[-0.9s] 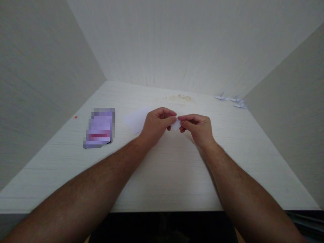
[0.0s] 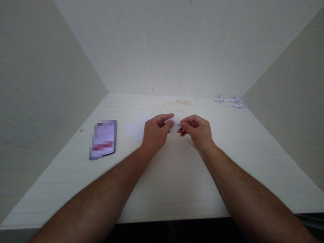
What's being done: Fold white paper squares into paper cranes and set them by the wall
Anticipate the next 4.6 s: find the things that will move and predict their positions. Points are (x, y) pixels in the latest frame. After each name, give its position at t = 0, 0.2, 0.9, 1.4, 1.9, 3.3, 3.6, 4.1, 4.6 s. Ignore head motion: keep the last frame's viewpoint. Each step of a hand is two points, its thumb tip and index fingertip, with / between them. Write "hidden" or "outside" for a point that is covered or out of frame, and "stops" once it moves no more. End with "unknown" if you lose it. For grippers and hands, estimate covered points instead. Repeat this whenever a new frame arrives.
left hand: (174, 121)/(173, 115) (177, 125)/(175, 115) (175, 124)/(175, 116) (175, 125)/(177, 118) (176, 128)/(178, 118) (175, 125)/(175, 118) (175, 126)/(175, 119) (173, 126)/(174, 119) (169, 123)/(169, 116)
right hand: (179, 124)/(182, 124) (178, 124)/(182, 124) (178, 126)/(181, 127) (178, 126)/(181, 127) (178, 125)/(183, 128) (177, 127)/(181, 131) (177, 127)/(181, 131) (177, 128)/(180, 133) (179, 127)/(182, 130)

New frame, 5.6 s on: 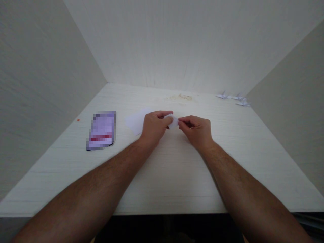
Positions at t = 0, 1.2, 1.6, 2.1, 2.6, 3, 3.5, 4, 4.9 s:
left hand: (174, 118)/(174, 112) (175, 118)/(174, 109) (172, 116)/(168, 107) (175, 119)/(172, 110) (178, 121)/(173, 112) (180, 124)/(176, 116) (178, 123)/(174, 114) (180, 122)/(177, 124) (179, 120)/(176, 120)
right hand: (179, 122)/(176, 121) (179, 121)/(181, 125) (181, 122)/(182, 122) (179, 121)/(180, 124) (179, 121)/(182, 125) (180, 122)/(181, 124) (180, 118)/(182, 123) (179, 120)/(182, 124) (180, 123)/(181, 126)

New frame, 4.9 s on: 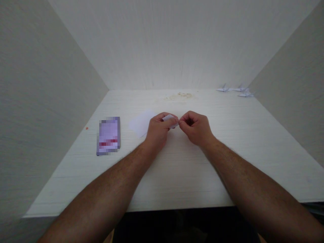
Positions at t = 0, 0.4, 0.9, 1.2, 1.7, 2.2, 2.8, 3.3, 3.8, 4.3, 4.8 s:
folded white paper square: (171, 120) (172, 121) (172, 119) (174, 117) (177, 115) (177, 121) stops
left hand: (180, 120)/(176, 120) (164, 108)/(164, 112) (172, 114)/(169, 116) (173, 112)/(169, 115) (178, 120)/(173, 114) (179, 119)/(177, 124) (178, 115)/(178, 120) (179, 115)/(177, 119) (179, 116)/(177, 120) stops
right hand: (180, 122)/(182, 125) (182, 122)/(184, 125) (183, 121)/(184, 124) (177, 121)/(181, 122) (180, 118)/(184, 120) (181, 119)/(183, 120) (180, 121)/(177, 124) (179, 122)/(175, 124) (182, 120)/(178, 123) (180, 120)/(177, 123) (180, 121)/(175, 125)

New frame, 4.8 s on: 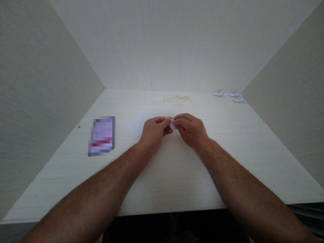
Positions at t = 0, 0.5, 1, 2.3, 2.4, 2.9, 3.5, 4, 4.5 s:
left hand: (174, 119)/(173, 121) (173, 119)/(172, 120) (175, 120)/(173, 123) (176, 120)/(174, 123) (177, 121)/(174, 125) (175, 121)/(171, 127) stops
right hand: (177, 123)/(172, 127) (177, 121)/(175, 121) (174, 123)/(178, 123) (175, 124)/(179, 123) (175, 124)/(179, 123) (174, 124)/(177, 123) (174, 127)/(172, 128) (175, 125)/(172, 125) (176, 126)/(173, 127)

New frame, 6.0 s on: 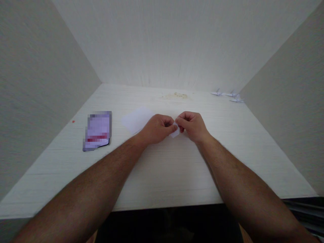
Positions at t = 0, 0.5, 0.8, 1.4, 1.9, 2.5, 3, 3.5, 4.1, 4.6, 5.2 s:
folded white paper square: (175, 131) (175, 130) (174, 128) (172, 125) (172, 124) (171, 123) (171, 121) (169, 123) (170, 121) (170, 119) (171, 119)
left hand: (178, 127)/(171, 133) (178, 125)/(172, 132) (178, 123)/(172, 130) (174, 122)/(171, 128) (175, 120)/(170, 126) (174, 120)/(168, 125) (174, 123)/(168, 125) (173, 118)/(170, 120) (173, 115)/(167, 120) (175, 119)/(170, 120) (165, 106)/(164, 109)
right hand: (175, 120)/(178, 124) (175, 121)/(178, 123) (175, 119)/(177, 123) (175, 122)/(173, 119) (174, 124)/(174, 120) (175, 124)/(174, 119) (175, 124)/(178, 119) (173, 124)/(177, 119) (174, 125)/(173, 123) (173, 122)/(177, 124) (174, 122)/(178, 124)

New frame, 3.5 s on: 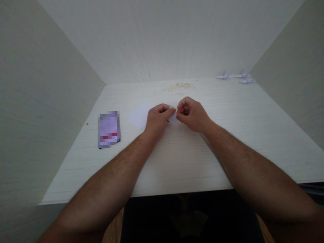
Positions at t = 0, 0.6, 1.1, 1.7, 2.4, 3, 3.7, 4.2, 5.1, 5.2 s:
folded white paper square: (172, 115) (172, 113) (172, 111) (174, 111) (175, 109) (177, 112) (175, 112) (180, 113) (177, 114) (177, 115)
left hand: (176, 109)/(173, 112) (174, 107)/(169, 112) (177, 110)/(172, 112) (165, 98)/(165, 102) (176, 108)/(173, 111) (177, 112)/(174, 115) (173, 106)/(173, 112) (178, 111)/(175, 112) (178, 111)/(176, 116) (178, 112)/(176, 117)
right hand: (176, 116)/(179, 110) (177, 117)/(176, 115) (175, 113)/(180, 115) (177, 113)/(181, 115) (177, 112)/(181, 114) (180, 112)/(181, 114) (181, 113)/(181, 115) (180, 108)/(183, 111) (176, 111)/(180, 112) (177, 111)/(179, 111)

